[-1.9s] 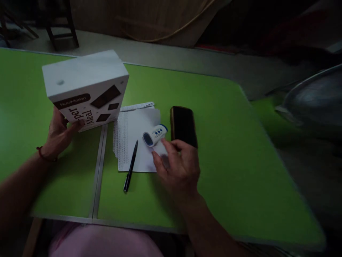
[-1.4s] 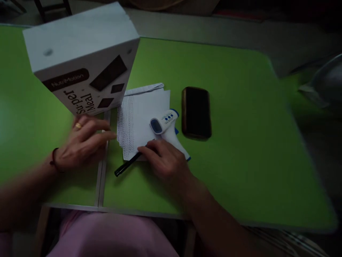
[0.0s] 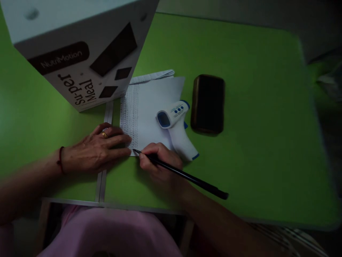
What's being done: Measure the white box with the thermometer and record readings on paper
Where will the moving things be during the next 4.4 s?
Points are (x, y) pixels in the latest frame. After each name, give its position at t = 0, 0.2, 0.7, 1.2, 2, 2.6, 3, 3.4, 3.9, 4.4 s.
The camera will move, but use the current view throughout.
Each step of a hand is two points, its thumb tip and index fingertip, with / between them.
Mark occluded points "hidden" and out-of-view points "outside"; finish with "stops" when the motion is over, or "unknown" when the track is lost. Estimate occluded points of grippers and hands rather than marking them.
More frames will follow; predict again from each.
black pen: (180, 173) (181, 173) (181, 172) (183, 173) (184, 173) (187, 171) (189, 171) (187, 171) (175, 170) (153, 129)
left hand: (121, 156)/(130, 154) (121, 157)/(130, 153) (122, 157)/(130, 154) (123, 157)/(129, 154) (123, 158)/(130, 153) (122, 157)/(130, 154) (122, 157)/(130, 154) (122, 156)/(130, 154) (121, 158)/(129, 154) (71, 103)/(67, 79)
right hand: (141, 154)/(142, 160) (142, 154)/(143, 160) (143, 154)/(144, 160) (143, 154)/(145, 161) (144, 154)/(146, 161) (146, 152)/(147, 160) (148, 152)/(149, 159) (146, 152)/(149, 160) (155, 147)/(146, 145) (153, 135)/(146, 132)

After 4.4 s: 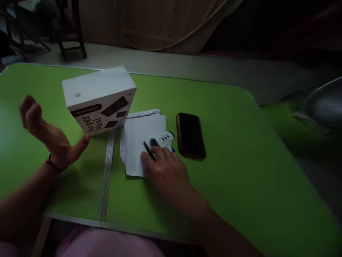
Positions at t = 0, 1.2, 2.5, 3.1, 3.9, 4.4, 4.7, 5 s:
white NutriMotion Su-per Meal box: (100, 102) (130, 134) (129, 134) (132, 134) (96, 98) (101, 101) stops
white and blue infrared thermometer: (165, 141) (204, 150) (156, 151) (176, 161) (170, 150) (167, 154) stops
black pen: (150, 153) (149, 175) (149, 175) (149, 175) (149, 175) (155, 167) (171, 185) (176, 194)
left hand: (90, 131)/(88, 115) (116, 154)/(113, 128) (116, 155)/(114, 129) (115, 155)/(110, 129) (95, 129)/(82, 109) (115, 163)/(121, 153) (126, 187)/(132, 176) (125, 188)/(130, 177)
right hand: (151, 158)/(144, 155) (180, 163)/(173, 159) (146, 160)/(146, 166) (164, 172)/(156, 161) (164, 161)/(164, 154) (156, 170)/(144, 159) (158, 178)/(156, 171) (147, 177)/(145, 174)

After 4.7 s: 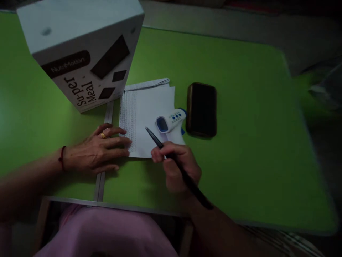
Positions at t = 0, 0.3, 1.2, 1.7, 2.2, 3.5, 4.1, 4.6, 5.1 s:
black pen: (178, 167) (182, 175) (173, 176) (176, 175) (175, 176) (179, 175) stops
right hand: (160, 158)/(157, 151) (146, 157)/(144, 153) (140, 158)/(141, 163) (141, 158)/(142, 163) (141, 159)/(142, 164) (144, 157)/(145, 163) (145, 156)/(145, 162) (146, 156)/(146, 163) (146, 157)/(147, 164)

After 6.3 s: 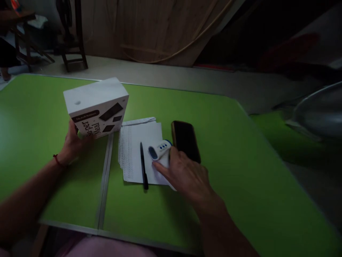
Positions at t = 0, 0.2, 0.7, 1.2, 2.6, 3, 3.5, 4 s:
white NutriMotion Su-per Meal box: (96, 111) (95, 111) (123, 140) (128, 141) (128, 141) (113, 128) (92, 107) (95, 106)
white and blue infrared thermometer: (162, 155) (163, 155) (179, 148) (160, 162) (152, 162) (166, 170) (164, 154) (167, 160)
right hand: (156, 161)/(166, 157) (155, 161)/(169, 170) (161, 160)/(167, 160) (148, 178)/(150, 180) (139, 179)/(137, 175) (159, 176)/(155, 175) (160, 160)/(168, 159) (143, 165)/(138, 154)

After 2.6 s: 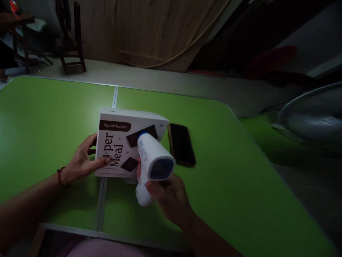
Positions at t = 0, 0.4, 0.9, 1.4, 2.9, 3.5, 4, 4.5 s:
white NutriMotion Su-per Meal box: (128, 143) (112, 130) (92, 110) stops
white and blue infrared thermometer: (152, 164) (166, 172) (162, 157) (166, 162) stops
black pen: (143, 168) (143, 168) (143, 168) (142, 163) hidden (182, 206) (178, 209) (179, 208)
left hand: (112, 162)/(110, 143) (103, 146)/(97, 136) (94, 133)/(85, 121) (119, 171)/(120, 155) (123, 200)/(134, 180) (122, 202)/(133, 185) stops
right hand: (141, 181)/(138, 177) (159, 178)/(154, 177) (159, 162)/(166, 161) (142, 167)/(137, 156) unknown

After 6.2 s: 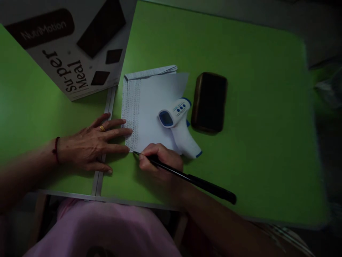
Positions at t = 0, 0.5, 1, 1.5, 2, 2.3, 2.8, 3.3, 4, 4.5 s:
white and blue infrared thermometer: (179, 125) (179, 125) (179, 125) (179, 125) (179, 125) (179, 125) (179, 125) (179, 125) (173, 119) (168, 116)
black pen: (184, 176) (185, 175) (187, 174) (191, 176) (138, 151) (134, 145) (148, 139) (151, 132) (191, 113) (180, 112)
left hand: (113, 171)/(127, 152) (113, 171)/(127, 152) (113, 171)/(127, 152) (113, 171)/(127, 152) (112, 173)/(126, 151) (111, 176)/(128, 149) (119, 178)/(134, 142) (119, 180)/(136, 146) (139, 116)/(146, 93) (149, 91)/(153, 77)
right hand: (143, 155)/(145, 162) (143, 154)/(145, 160) (144, 153)/(147, 160) (147, 152)/(149, 159) (156, 140)/(144, 125) (139, 152)/(135, 136) (144, 144)/(145, 142) (155, 140)/(147, 134) (179, 123)/(186, 118) (172, 126)/(179, 113)

